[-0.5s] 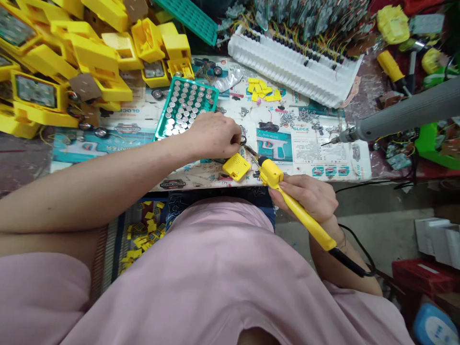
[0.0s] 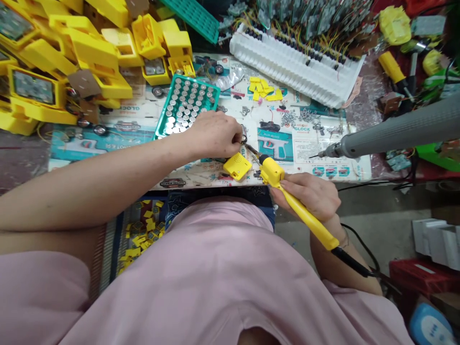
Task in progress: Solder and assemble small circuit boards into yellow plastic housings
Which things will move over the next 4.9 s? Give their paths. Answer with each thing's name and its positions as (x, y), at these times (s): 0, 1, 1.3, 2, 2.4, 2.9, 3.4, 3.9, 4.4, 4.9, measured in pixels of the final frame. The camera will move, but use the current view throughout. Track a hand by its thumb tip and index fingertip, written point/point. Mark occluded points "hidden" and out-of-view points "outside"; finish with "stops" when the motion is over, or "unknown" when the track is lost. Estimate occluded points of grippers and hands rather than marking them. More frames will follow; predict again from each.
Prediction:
yellow soldering iron: (287, 196) (312, 185) (306, 188) (286, 187) (257, 173) (267, 171) stops
small green circuit board with LED: hidden hidden (221, 155) (225, 155) (224, 156) (226, 156) (226, 164) (226, 165) (226, 166) (221, 167)
left hand: (236, 145)/(234, 145) (231, 134)/(230, 138) (212, 149)/(213, 151) (220, 159)/(224, 153) (219, 164)/(228, 152) (226, 159)/(225, 152) (226, 160)/(223, 159) (226, 160)/(225, 160) (225, 161)/(224, 162) (214, 165)/(218, 160)
right hand: (271, 186)/(279, 188) (289, 185)/(318, 162) (287, 196)/(300, 167) (266, 180)/(265, 174) (227, 184)/(239, 158) (240, 179)/(255, 155) stops

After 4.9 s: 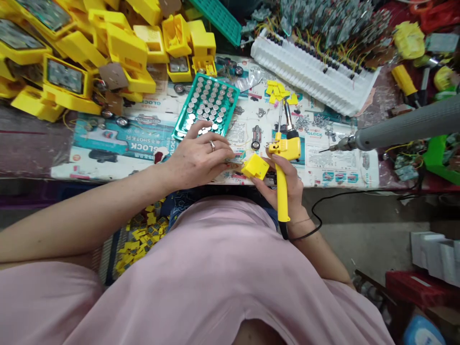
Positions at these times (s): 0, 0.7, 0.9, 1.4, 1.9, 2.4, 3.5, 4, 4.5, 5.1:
yellow soldering iron: (281, 172) (282, 173) (282, 173) (280, 174) (278, 174) (279, 175) (279, 174) (280, 175) (287, 151) (278, 136)
left hand: (230, 163)/(233, 158) (231, 168)/(239, 164) (232, 172)/(240, 164) (233, 172)/(240, 167) (233, 169)/(238, 163) (237, 175)/(238, 160) (233, 166)/(237, 166) (232, 164)/(235, 166) (230, 175)/(235, 166) (252, 146)/(244, 143)
right hand: (253, 180)/(272, 155) (254, 180)/(274, 157) (253, 180)/(273, 155) (254, 180)/(271, 158) (253, 180)/(272, 158) (252, 180)/(272, 156) (251, 181)/(271, 158) (250, 182)/(271, 158) (268, 160)/(275, 136) (260, 147)/(264, 121)

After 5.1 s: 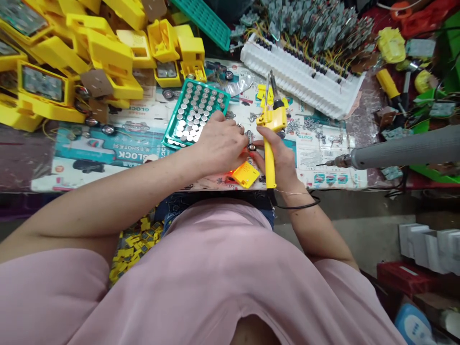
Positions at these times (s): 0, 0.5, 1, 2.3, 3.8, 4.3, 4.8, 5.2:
yellow soldering iron: (270, 142) (309, 194) (304, 205) (309, 203) (290, 206) (287, 204) (299, 182) (260, 145)
small green circuit board with LED: (226, 176) hidden hidden hidden hidden hidden (231, 161) (229, 165)
right hand: (253, 153)/(255, 128) (289, 203)/(314, 160) (286, 201)/(305, 185) (292, 198)/(310, 183) (276, 201)/(284, 199) (276, 200)/(282, 198) (274, 186)/(277, 168) (247, 152)/(242, 141)

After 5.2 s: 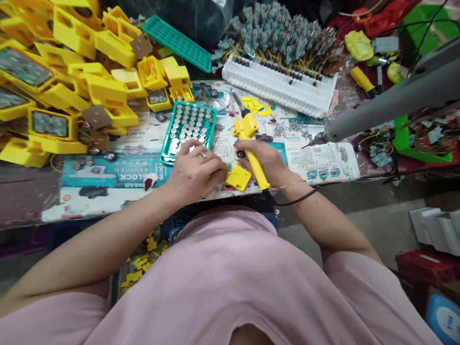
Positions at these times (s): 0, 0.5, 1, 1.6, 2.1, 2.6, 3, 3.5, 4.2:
yellow soldering iron: (250, 151) (286, 149) (301, 183) (304, 199) (291, 194) (249, 174) (249, 176) (250, 176) (270, 194)
small green circuit board with LED: (224, 173) (216, 170) (212, 173) (212, 173) (212, 173) (214, 182) (215, 182) (214, 183) hidden
small round black speaker: (241, 153) (260, 155) (280, 156) stops
left hand: (225, 166)/(224, 171) (215, 163)/(218, 164) (265, 149)/(262, 145) (232, 132)/(238, 133) (211, 164)/(212, 163) (213, 185)/(217, 185) stops
right hand: (239, 159)/(234, 149) (277, 147)/(267, 145) (294, 180)/(283, 170) (285, 197)/(283, 195) (274, 192)/(268, 185) (228, 192)/(231, 176) (228, 193)/(232, 174) (229, 192)/(233, 174) (246, 204)/(253, 186)

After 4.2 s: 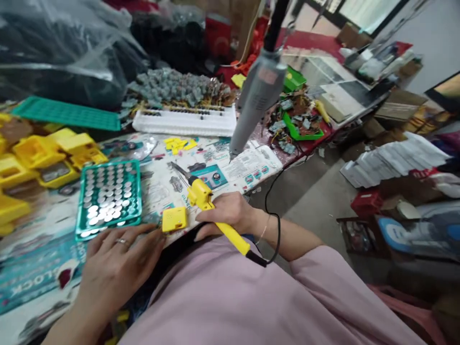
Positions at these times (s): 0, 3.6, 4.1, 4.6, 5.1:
yellow soldering iron: (214, 217) (330, 105) (304, 156) (305, 160) (302, 162)
small round black speaker: hidden (310, 104) (277, 158) (281, 156) (276, 161)
spare grey-green circuit board with wires: hidden (302, 116) (272, 164) (261, 175) (260, 179)
left hand: (158, 235)/(160, 234) (190, 197)/(204, 193) (289, 159)/(275, 161) (275, 166)/(270, 170) (273, 171)/(279, 174)
right hand: (194, 238)/(195, 218) (315, 104)/(323, 88) (286, 159)/(299, 140) (289, 151)/(297, 142) (285, 152)/(292, 143)

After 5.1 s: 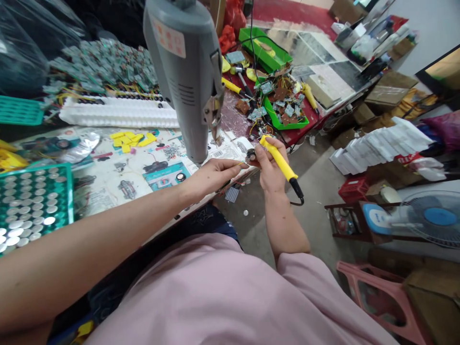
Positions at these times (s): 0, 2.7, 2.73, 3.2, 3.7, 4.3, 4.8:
yellow soldering iron: (277, 157) (273, 185) (264, 186) (193, 200) (197, 206) (191, 223) (187, 228)
small round black speaker: (252, 155) (121, 188) (121, 188) (127, 188) (143, 191) stops
left hand: (244, 169)/(251, 171) (92, 206)/(102, 200) (91, 206)/(102, 200) (114, 196)/(124, 197) (129, 203)/(135, 210) stops
right hand: (256, 146)/(268, 135) (265, 173)/(273, 167) (261, 179)/(264, 168) (183, 196)/(180, 168) (191, 204)/(183, 181) (185, 226)/(176, 223) (184, 229)/(172, 229)

